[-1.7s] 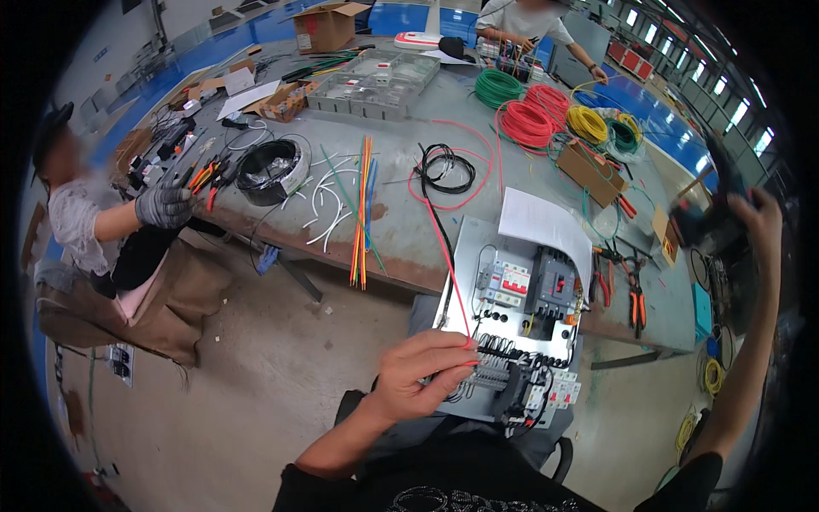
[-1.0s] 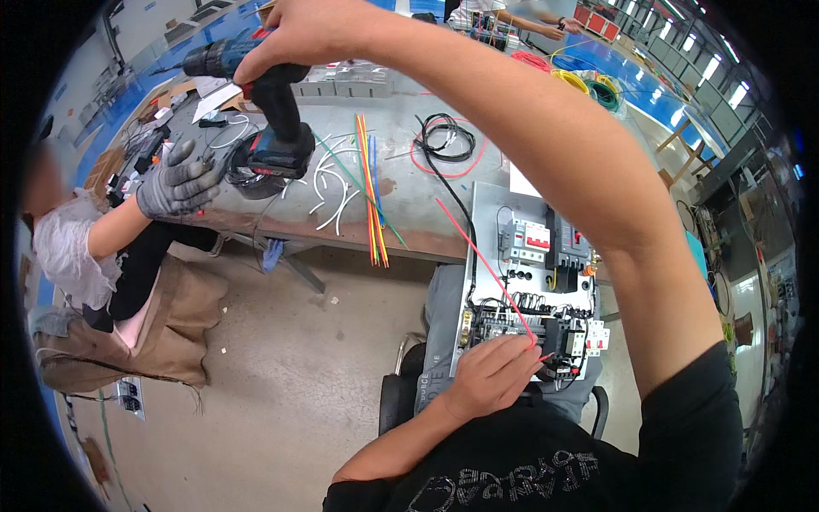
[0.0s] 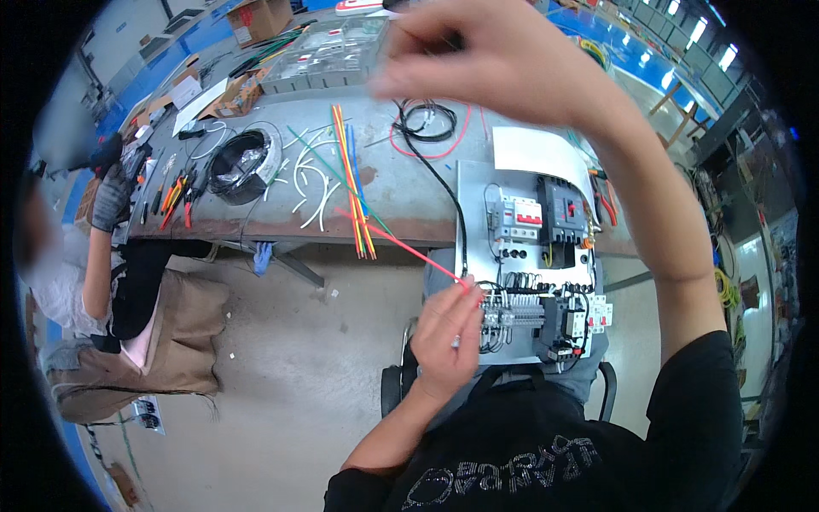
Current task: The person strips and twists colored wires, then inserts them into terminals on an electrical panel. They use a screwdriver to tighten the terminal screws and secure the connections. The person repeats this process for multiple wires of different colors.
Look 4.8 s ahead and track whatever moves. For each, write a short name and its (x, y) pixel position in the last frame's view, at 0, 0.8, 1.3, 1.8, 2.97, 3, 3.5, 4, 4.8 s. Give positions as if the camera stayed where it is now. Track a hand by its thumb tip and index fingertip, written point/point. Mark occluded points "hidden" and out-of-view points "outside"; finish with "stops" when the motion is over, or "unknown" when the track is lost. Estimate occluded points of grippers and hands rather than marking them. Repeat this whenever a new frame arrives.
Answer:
short red wire: (409, 248) (610, 190) (635, 220) (637, 243) (653, 274) (655, 271) (656, 262) (687, 264) (664, 238)
black and yellow screwdriver: hidden (685, 253) (674, 267) (684, 284) (692, 301) (689, 298) (673, 267) (704, 273) (683, 251)
small metal terminal screw: hidden hidden hidden (400, 161) (578, 224) (590, 227) (664, 250) hidden hidden
left hand: (474, 312)/(475, 288) (493, 217)/(488, 209) (404, 168)/(398, 158) (401, 152)/(401, 151) (572, 225)/(574, 214) (588, 229)/(589, 214) (657, 251)/(665, 240) (681, 251)/(698, 241) (662, 229)/(671, 218)
right hand: (393, 100)/(428, 88) (668, 255)/(668, 256) (684, 279)/(675, 283) (680, 296)/(673, 295) (683, 312)/(679, 312) (678, 308)/(674, 310) (661, 278)/(650, 282) (686, 284)/(680, 276) (665, 251)/(661, 252)

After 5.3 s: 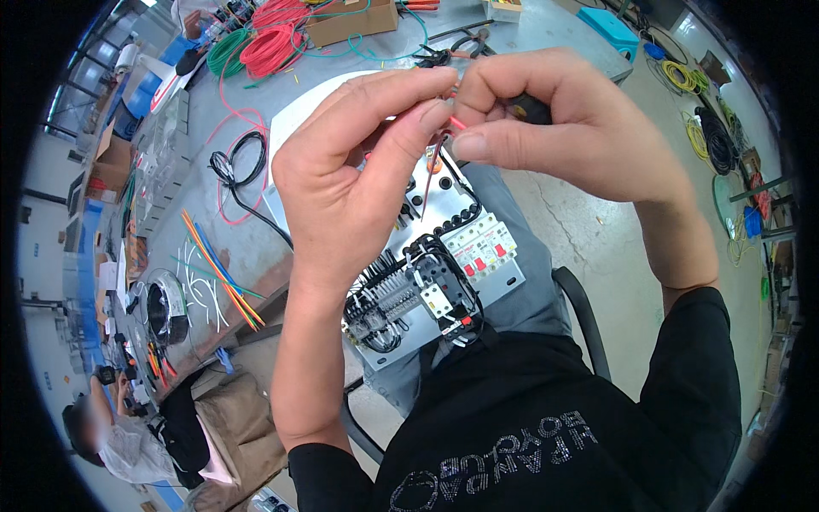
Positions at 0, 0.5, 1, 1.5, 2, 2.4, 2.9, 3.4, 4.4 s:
short red wire: (457, 124) (439, 128) (428, 141) (428, 146) (423, 152) (414, 199) (420, 207) (414, 198) hidden
black and yellow screwdriver: (522, 110) (500, 110) (484, 124) (484, 128) (477, 135) (494, 136) (516, 138) (537, 141) (454, 143)
left hand: (431, 115)/(439, 78) (419, 123)/(423, 89) (408, 136)/(408, 106) (410, 138)/(410, 109) (405, 143)/(404, 112) (405, 193)/(399, 171) (403, 198)/(402, 189) (417, 200)/(413, 192) (417, 194)/(409, 197)
right hand: (465, 150)/(482, 144) (445, 149)/(460, 141) (430, 163)/(448, 155) (432, 166)/(455, 158) (429, 176)/(443, 165) (413, 212)/(428, 202) (432, 210)/(427, 198) (514, 146)/(475, 124) (418, 166)/(382, 163)

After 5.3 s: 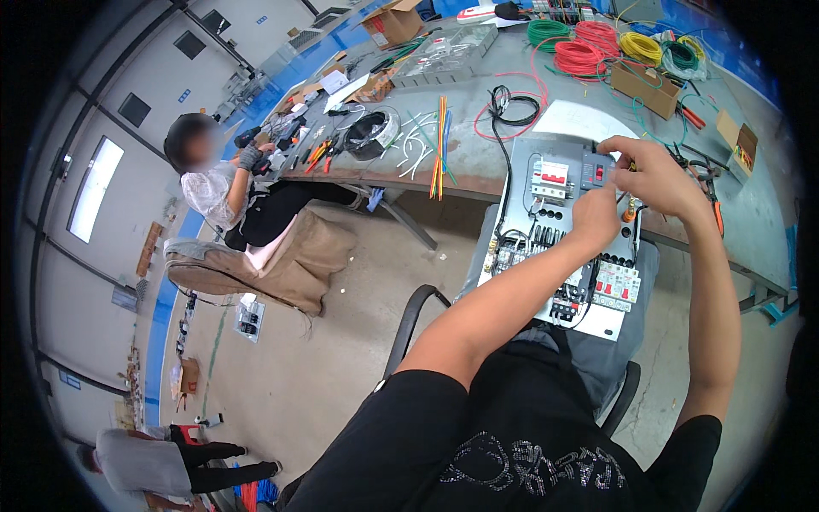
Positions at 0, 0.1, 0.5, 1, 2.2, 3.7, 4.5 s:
black and yellow screwdriver: (631, 172) (630, 174) hidden hidden hidden hidden (642, 187)
left hand: (608, 210)/(609, 198) (607, 211)/(607, 197) (600, 202)/(595, 202) (598, 222)/(601, 217) (598, 232)/(604, 231) (613, 271)/(601, 242) (627, 204)/(626, 200)
right hand: (622, 174)/(606, 150) (629, 180)/(610, 149) (625, 175)/(596, 143) (622, 174)/(598, 149) (619, 182)/(601, 164) (618, 179)/(604, 164) (649, 201)/(631, 163)

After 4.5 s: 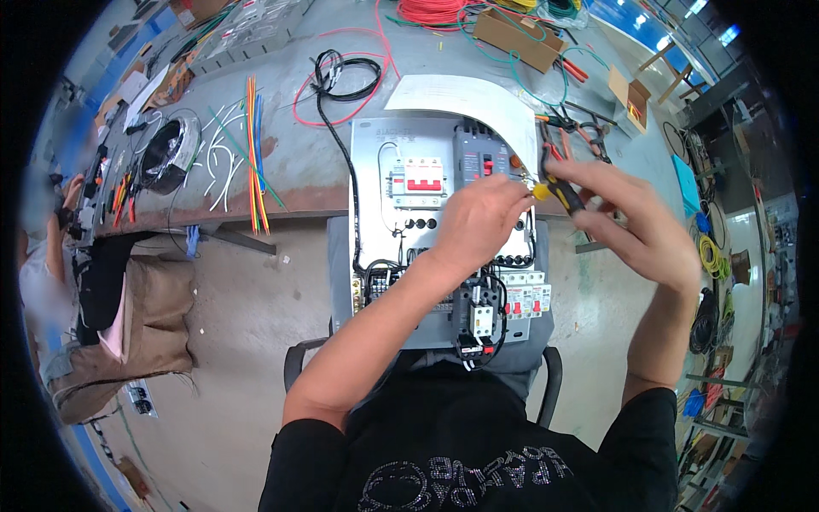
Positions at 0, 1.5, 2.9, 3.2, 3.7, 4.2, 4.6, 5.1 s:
black and yellow screwdriver: (558, 192) (573, 194) (533, 186) (532, 166) (534, 185) (527, 165) (522, 151) (556, 175)
left hand: (527, 202)/(523, 196) (518, 209)/(517, 206) (520, 196)/(516, 189) (514, 198)/(511, 188) (509, 198)/(510, 189) (505, 199)/(507, 191) (509, 199)/(507, 195) (489, 225)/(492, 206)
right hand: (583, 229)/(558, 175) (602, 223)/(612, 204) (538, 245)/(551, 212) (568, 160)/(574, 156) (534, 163)/(540, 155) (506, 197)/(515, 178) (597, 189)/(582, 146) (558, 182)/(562, 157)

